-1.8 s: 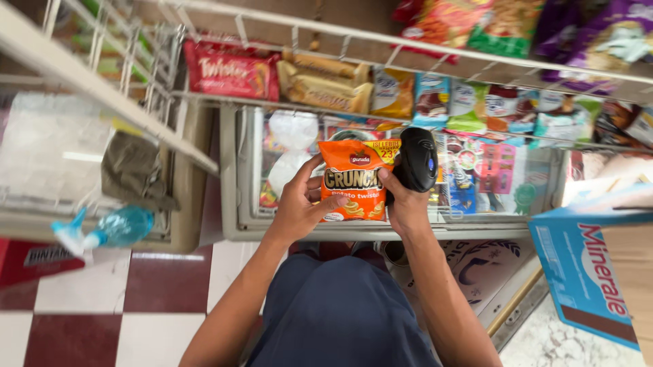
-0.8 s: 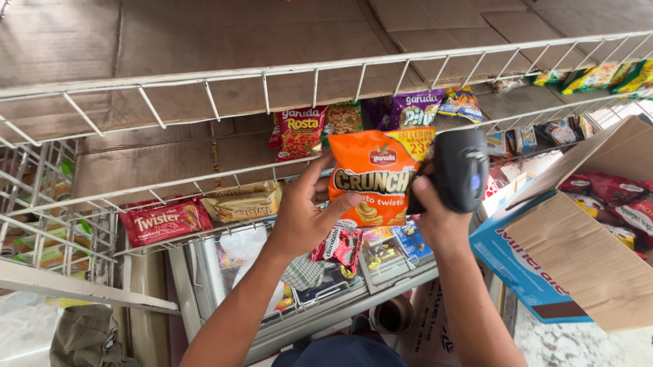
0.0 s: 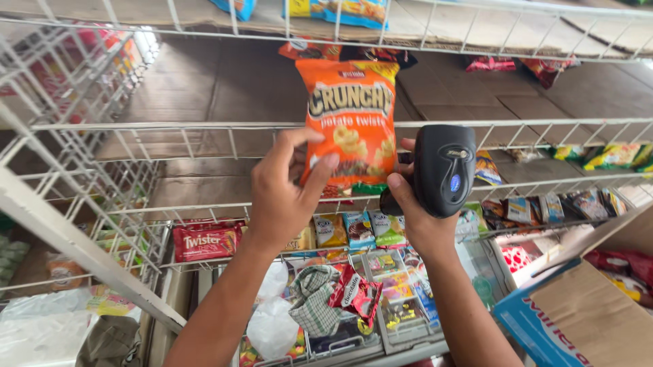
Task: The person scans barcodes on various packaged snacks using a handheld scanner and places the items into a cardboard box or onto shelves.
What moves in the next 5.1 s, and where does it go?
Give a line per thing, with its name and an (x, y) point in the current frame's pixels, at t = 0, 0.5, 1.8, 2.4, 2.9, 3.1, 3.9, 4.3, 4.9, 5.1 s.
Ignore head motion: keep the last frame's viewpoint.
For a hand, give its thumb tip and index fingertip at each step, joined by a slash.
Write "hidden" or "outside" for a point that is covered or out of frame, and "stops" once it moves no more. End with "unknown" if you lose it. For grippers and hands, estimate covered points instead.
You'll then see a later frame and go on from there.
black handheld barcode scanner: (444, 168) (403, 134) (389, 277) (388, 305) (416, 306) (428, 311) (471, 319) (470, 322) (479, 316) (482, 312)
orange Crunchy potato twists bag: (349, 122) (345, 98) hidden hidden hidden hidden hidden hidden hidden hidden
red Chocolatos Pillow bag: (356, 294) (356, 294) (356, 294) (358, 301) (376, 311) (390, 320) (424, 330) (449, 334) stops
left hand: (334, 157)/(318, 138) (325, 116)/(330, 105) (353, 291)/(351, 275) (361, 310)/(345, 299) (375, 315)/(368, 308) (395, 326)/(385, 321) (422, 323)/(416, 322) (453, 352)/(465, 343) (457, 336)/(428, 306) (457, 339)/(435, 321)
right hand: (389, 179)/(408, 147) (371, 153)/(380, 144) (371, 288)/(373, 280) (375, 312)/(376, 312) (398, 317)/(402, 312) (410, 324)/(413, 316) (451, 331)/(454, 324) (474, 321)/(454, 326) (466, 333)/(463, 320) (465, 328)/(465, 315)

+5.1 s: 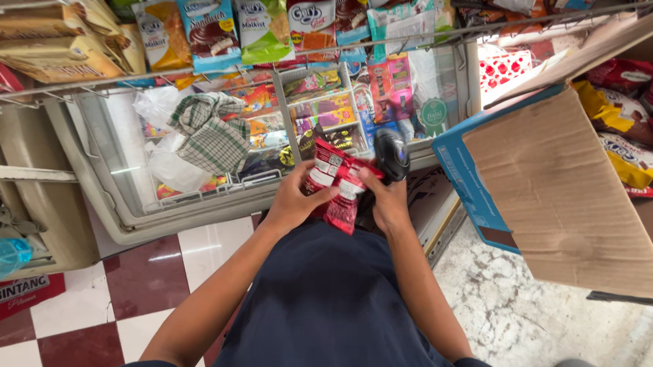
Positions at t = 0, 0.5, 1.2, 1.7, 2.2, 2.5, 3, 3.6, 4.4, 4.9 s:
black handheld barcode scanner: (391, 154) (395, 159) (350, 192) (378, 178) (399, 165) (407, 165) (400, 165) (381, 174) (363, 178) (353, 179)
red Chocolatos Pillow bag: (340, 183) (337, 165) (340, 145) (340, 167) (349, 210) (357, 208) (361, 203) (353, 216) (341, 130) (334, 131)
left hand: (337, 191)/(325, 164) (330, 166)/(324, 157) (336, 154)/(323, 143) (344, 173)/(337, 155) (353, 201)/(353, 191) (358, 194)/(354, 188) (359, 188)/(352, 185) (348, 224)/(346, 213) (340, 147)/(326, 128) (334, 148)/(314, 125)
right hand: (360, 172)/(369, 155) (363, 170)/(372, 164) (331, 208)/(332, 205) (350, 188)/(362, 176) (368, 176)/(373, 173) (376, 170)/(382, 166) (372, 177)/(379, 174) (362, 191)/(369, 183) (339, 191)/(343, 191) (330, 193)/(333, 193)

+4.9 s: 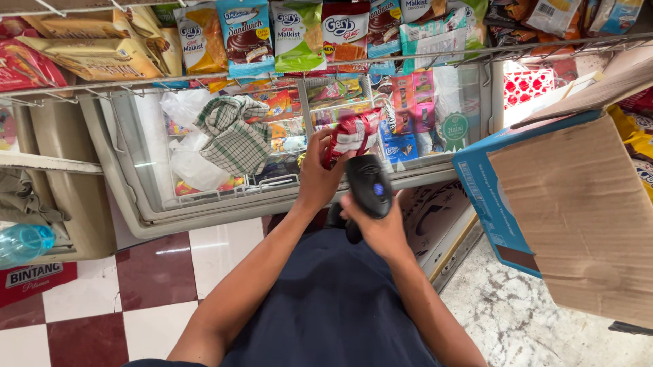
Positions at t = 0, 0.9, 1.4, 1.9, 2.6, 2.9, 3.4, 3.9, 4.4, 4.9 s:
black handheld barcode scanner: (368, 186) (504, 152) (580, 112) outside outside outside outside outside outside (589, 230)
red Chocolatos Pillow bag: (352, 137) (401, 126) (456, 74) outside hidden outside outside outside hidden hidden
yellow Gery Snack Bantal bag: (644, 173) (644, 173) (644, 173) (644, 173) (644, 173) (644, 173) (644, 173) (644, 173) (644, 173) outside
left hand: (352, 153)/(333, 130) (385, 156)/(393, 156) (403, 115)/(452, 97) unknown
right hand: (345, 198)/(348, 198) (455, 151)/(478, 135) (498, 119)/(543, 89) outside outside outside outside outside outside (613, 257)/(613, 241)

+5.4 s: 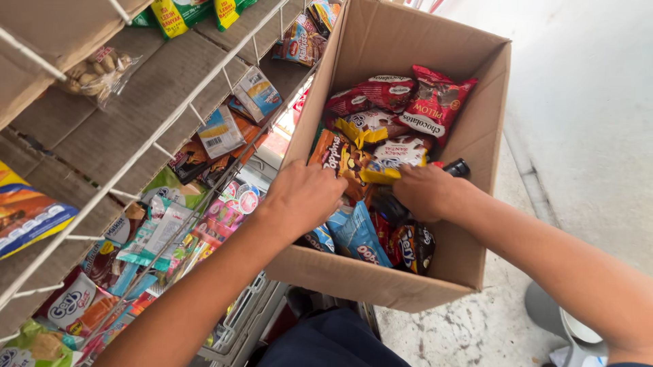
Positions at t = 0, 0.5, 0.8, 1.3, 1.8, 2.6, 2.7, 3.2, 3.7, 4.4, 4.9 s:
black handheld barcode scanner: (391, 207) (360, 243) (303, 346) (224, 343) (203, 364) outside outside outside outside outside outside
yellow Gery Snack Bantal bag: (396, 159) (327, 180) (272, 216) (194, 317) outside outside outside outside outside outside outside
left hand: (339, 205)/(329, 193) (325, 228)/(290, 152) (273, 250)/(265, 232) outside outside outside outside outside outside outside outside
right hand: (416, 205)/(412, 196) (403, 260)/(361, 213) (320, 362)/(272, 318) outside/(213, 347) outside outside outside outside outside outside outside

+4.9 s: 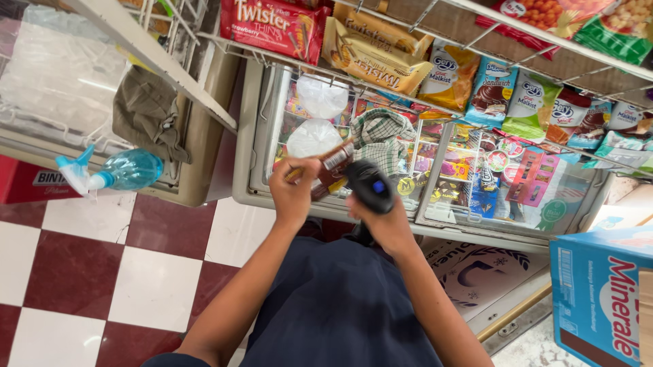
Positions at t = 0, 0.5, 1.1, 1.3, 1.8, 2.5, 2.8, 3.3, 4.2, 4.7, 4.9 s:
black handheld barcode scanner: (369, 187) (445, 172) (617, 228) outside outside outside hidden hidden outside (460, 167) (449, 191)
yellow Gery Snack Bantal bag: (329, 170) (379, 176) (546, 160) outside outside hidden hidden hidden hidden hidden hidden
left hand: (316, 163)/(313, 168) (388, 234)/(390, 230) (505, 207)/(538, 179) (622, 181)/outside outside unknown
right hand: (345, 203)/(351, 196) (416, 193)/(420, 166) (531, 215)/(584, 186) (619, 209)/outside outside outside unknown

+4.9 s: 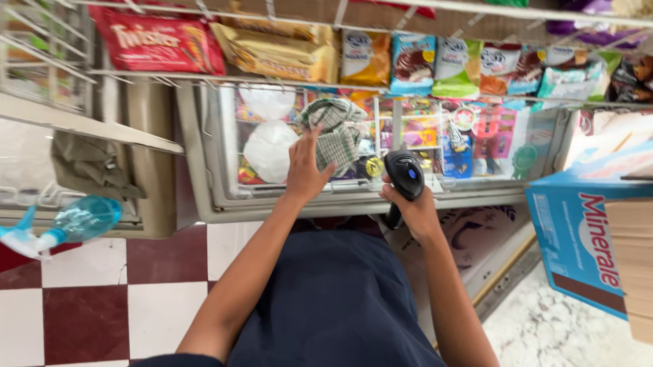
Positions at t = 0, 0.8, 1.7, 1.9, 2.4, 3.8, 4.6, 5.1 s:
black handheld barcode scanner: (404, 174) (434, 170) outside outside outside (512, 187) (425, 167) (380, 197)
green and white checkered cloth: (333, 133) (389, 137) (346, 146) (338, 148) stops
blue Oops snack bag: hidden hidden outside outside (616, 238) (444, 138) (360, 148) (322, 151)
left hand: (335, 164)/(319, 126) (370, 162)/(367, 133) outside outside (630, 220)/(629, 221) (387, 147)/(388, 149) (362, 162)/(359, 153) (330, 163)/(319, 155)
right hand: (385, 189)/(387, 178) (415, 180)/(417, 172) outside outside outside (474, 180)/(488, 172) (392, 180)/(402, 171) (367, 214)/(371, 208)

